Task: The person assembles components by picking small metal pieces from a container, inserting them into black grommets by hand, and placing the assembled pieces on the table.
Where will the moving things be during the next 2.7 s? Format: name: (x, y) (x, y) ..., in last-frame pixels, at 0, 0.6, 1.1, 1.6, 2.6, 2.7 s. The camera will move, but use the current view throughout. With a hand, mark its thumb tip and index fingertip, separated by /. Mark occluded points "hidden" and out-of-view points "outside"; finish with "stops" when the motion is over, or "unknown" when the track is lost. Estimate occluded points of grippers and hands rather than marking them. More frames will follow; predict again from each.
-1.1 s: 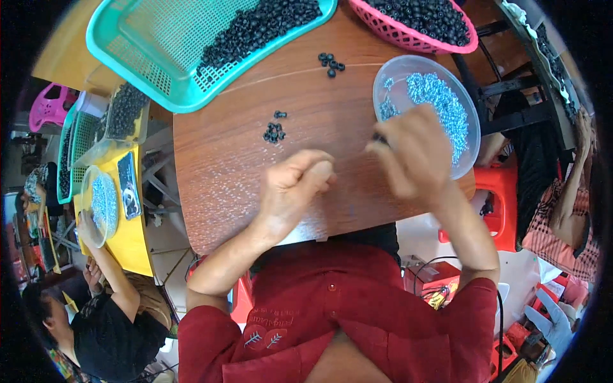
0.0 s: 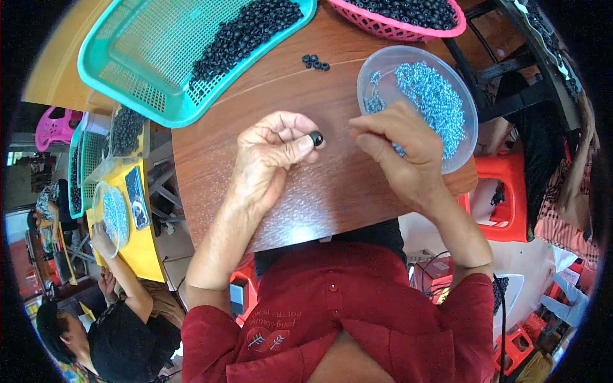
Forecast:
round black grommet: (316, 139) (330, 186) (304, 196) (294, 189) (303, 183) (304, 182)
left hand: (312, 142)/(311, 131) (327, 190)/(332, 178) (302, 202)/(306, 190) (293, 196)/(297, 183) (303, 189)/(303, 176) (303, 189)/(304, 176)
right hand: (363, 140)/(358, 125) (369, 179)/(357, 166) (302, 130)/(297, 122) (284, 123)/(285, 116) (389, 86)/(387, 82) (387, 87)/(386, 82)

